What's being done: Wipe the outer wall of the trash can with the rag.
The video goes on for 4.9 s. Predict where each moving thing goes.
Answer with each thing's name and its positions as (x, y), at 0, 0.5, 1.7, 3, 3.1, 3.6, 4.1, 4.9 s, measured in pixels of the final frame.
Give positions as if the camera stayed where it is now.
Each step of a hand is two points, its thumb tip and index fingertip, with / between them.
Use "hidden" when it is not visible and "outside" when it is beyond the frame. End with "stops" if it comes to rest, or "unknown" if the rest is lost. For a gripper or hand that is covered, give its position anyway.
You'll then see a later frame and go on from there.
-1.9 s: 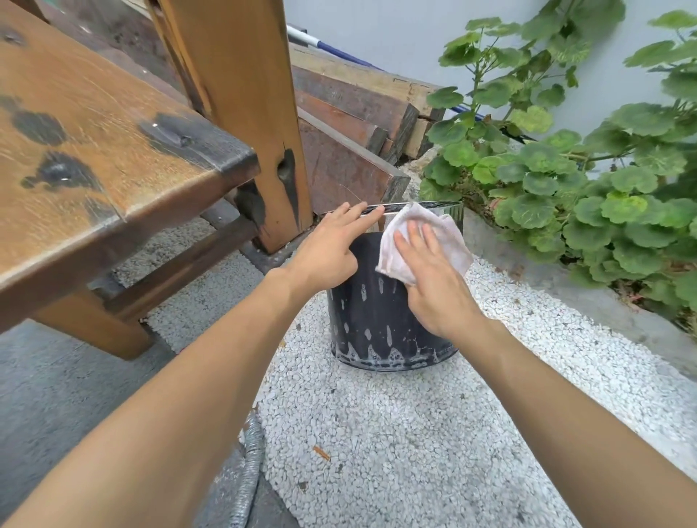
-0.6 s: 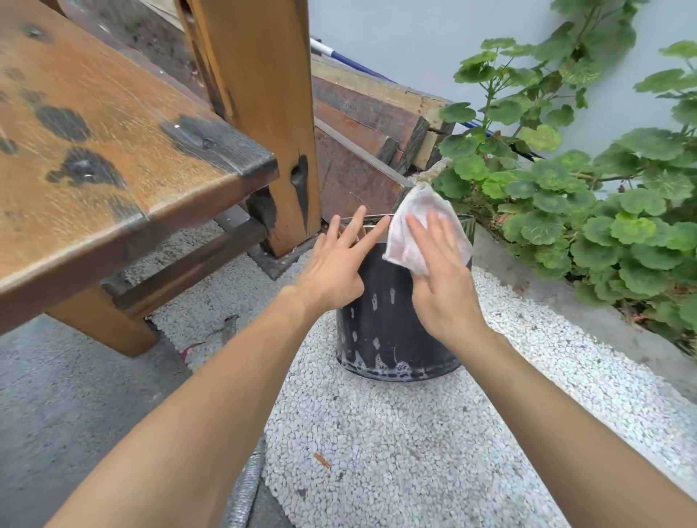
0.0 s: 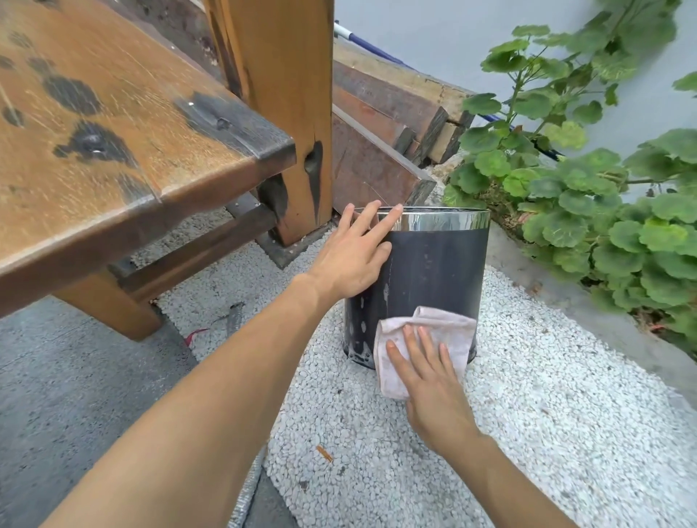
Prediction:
black trash can with chrome rim: (416, 285) (414, 292) (414, 294) (405, 331) (406, 319) (419, 320) (422, 318) (422, 300)
pale pink rag: (425, 348) (462, 340) (452, 316) (571, 215) (567, 238) (514, 299) (483, 275) (474, 369)
left hand: (384, 241)/(395, 207) (398, 241)/(399, 213) (408, 267)/(402, 217) (475, 245)/(451, 244) (458, 221)/(438, 228) (473, 262)/(467, 206) (458, 248)/(471, 205) (464, 209)/(464, 195)
right hand: (410, 398)/(394, 338) (473, 319)/(458, 315) (475, 284)/(461, 286) (600, 236)/(572, 206) (592, 258)/(562, 226) (530, 270)/(511, 271) (478, 280)/(474, 258) (469, 371)/(453, 365)

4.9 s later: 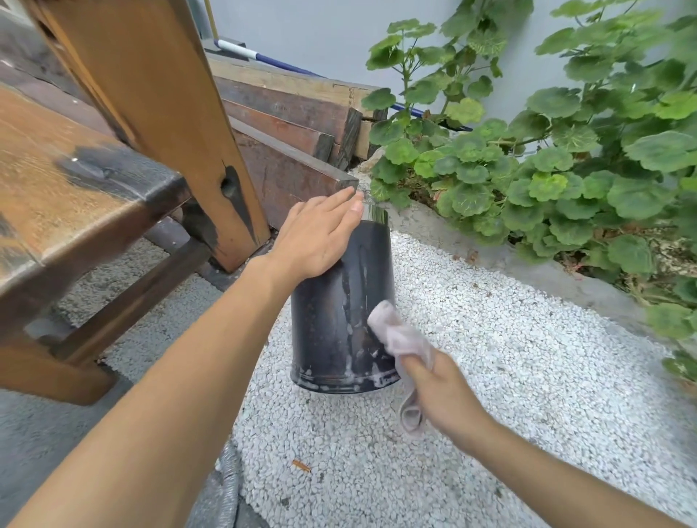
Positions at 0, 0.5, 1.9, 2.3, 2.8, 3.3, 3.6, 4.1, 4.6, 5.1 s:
black trash can with chrome rim: (344, 296) (335, 304) (336, 298) (334, 297) (336, 307) (339, 300) (334, 306) (343, 312) stops
pale pink rag: (403, 348) (365, 232) (436, 329) (379, 371) (316, 371) (334, 372) (393, 370) (455, 329) (405, 354) (339, 399)
left hand: (355, 203)/(362, 190) (336, 182)/(357, 197) (362, 251)/(353, 195) (363, 262)/(352, 195) (363, 268)/(356, 199) (369, 265)/(356, 202) (368, 266)/(355, 203) (371, 262)/(356, 210) (370, 262)/(355, 212) (366, 266)/(353, 216)
right hand: (396, 352)/(386, 349) (350, 262)/(340, 225) (442, 301)/(425, 306) (373, 420)/(372, 358) (291, 420)/(287, 376) (320, 418)/(304, 374) (390, 402)/(389, 354) (466, 304)/(452, 310) (395, 368)/(395, 349) (324, 452)/(306, 398)

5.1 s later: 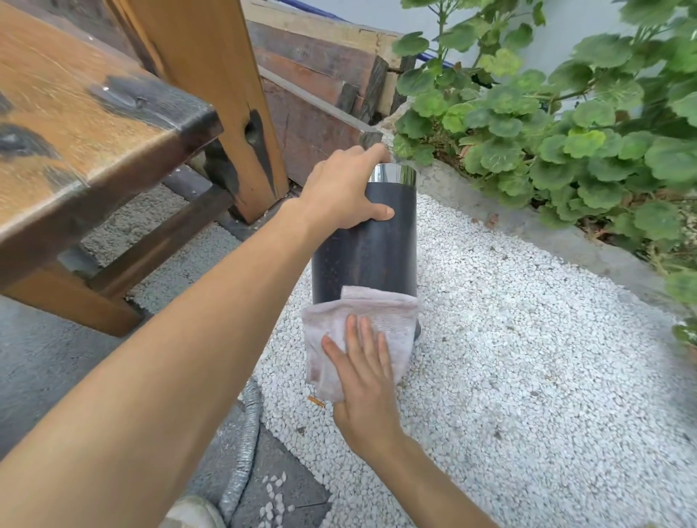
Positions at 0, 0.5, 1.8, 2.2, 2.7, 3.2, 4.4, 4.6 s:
black trash can with chrome rim: (365, 256) (369, 248) (421, 235) (401, 243) (416, 252) (416, 252) (372, 286) (368, 290)
pale pink rag: (359, 337) (361, 348) (532, 235) (519, 197) (538, 121) (511, 196) (458, 334) (446, 351)
left hand: (393, 212)/(383, 162) (399, 211)/(389, 161) (404, 215)/(381, 193) (412, 254)/(418, 251) (495, 218)/(513, 216) (453, 132)/(476, 186) (389, 278)/(394, 204) (389, 281)/(395, 204)
right hand: (343, 382)/(328, 335) (402, 294)/(376, 294) (562, 156)/(543, 170) (557, 118)/(527, 119) outside (508, 199)/(510, 178) (457, 333)/(452, 324) (442, 364)/(444, 346)

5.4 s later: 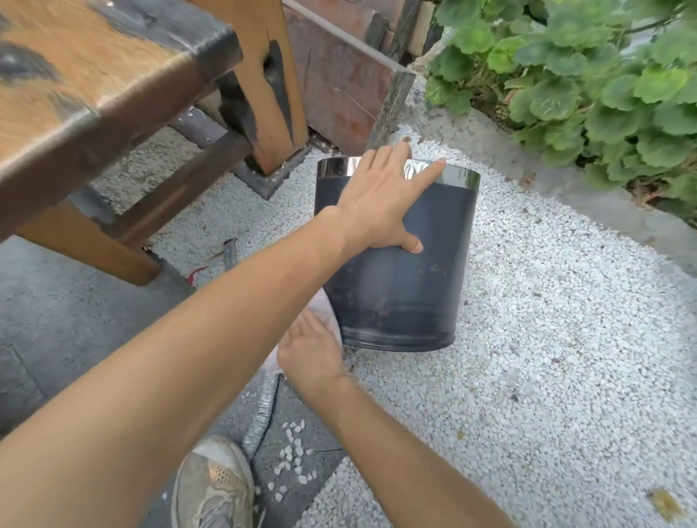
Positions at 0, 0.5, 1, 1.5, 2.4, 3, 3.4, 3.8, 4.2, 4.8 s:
black trash can with chrome rim: (392, 254) (389, 256) (418, 277) (441, 213) (344, 204) (363, 205) (360, 206) (356, 203) (353, 208) (346, 204)
pale pink rag: (310, 329) (450, 333) (535, 260) (500, 160) (483, 205) (432, 207) (414, 212) (421, 240) (381, 300) (413, 212)
left hand: (421, 250)/(435, 159) (424, 251)/(418, 158) (480, 210)/(470, 202) (385, 169)/(403, 164) (369, 190)/(343, 108) (412, 202)/(380, 137) (402, 205)/(366, 147) (409, 200)/(373, 142) (406, 203)/(372, 146) (396, 202)/(359, 147)
right hand: (296, 345)/(291, 312) (440, 360)/(441, 325) (537, 257)/(530, 247) (514, 193)/(495, 148) (482, 206)/(472, 199) (437, 197)/(429, 199) (414, 210)/(404, 213) (419, 259)/(424, 226) (370, 334)/(390, 285) (411, 208)/(407, 220)

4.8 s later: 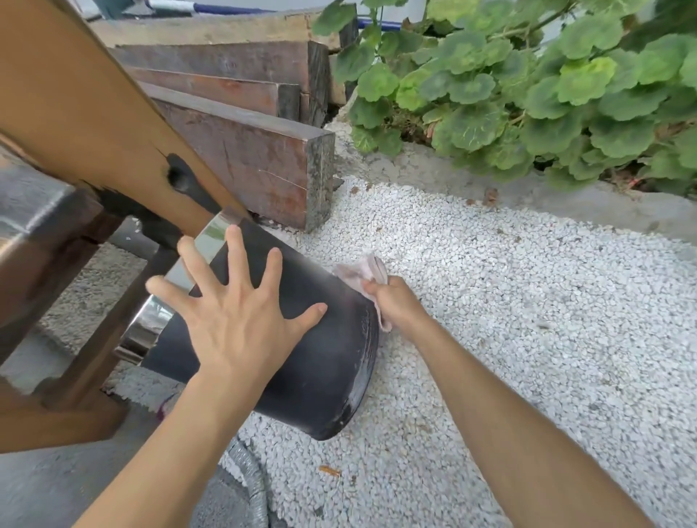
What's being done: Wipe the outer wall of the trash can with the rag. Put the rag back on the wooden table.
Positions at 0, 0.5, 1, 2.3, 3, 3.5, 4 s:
black trash can with chrome rim: (261, 329) (255, 324) (260, 323) (339, 355) stops
pale pink rag: (366, 283) (368, 318) (288, 494) hidden hidden hidden hidden
right hand: (362, 280)/(364, 292) (368, 334)/(363, 322) (284, 525)/(283, 465) unknown

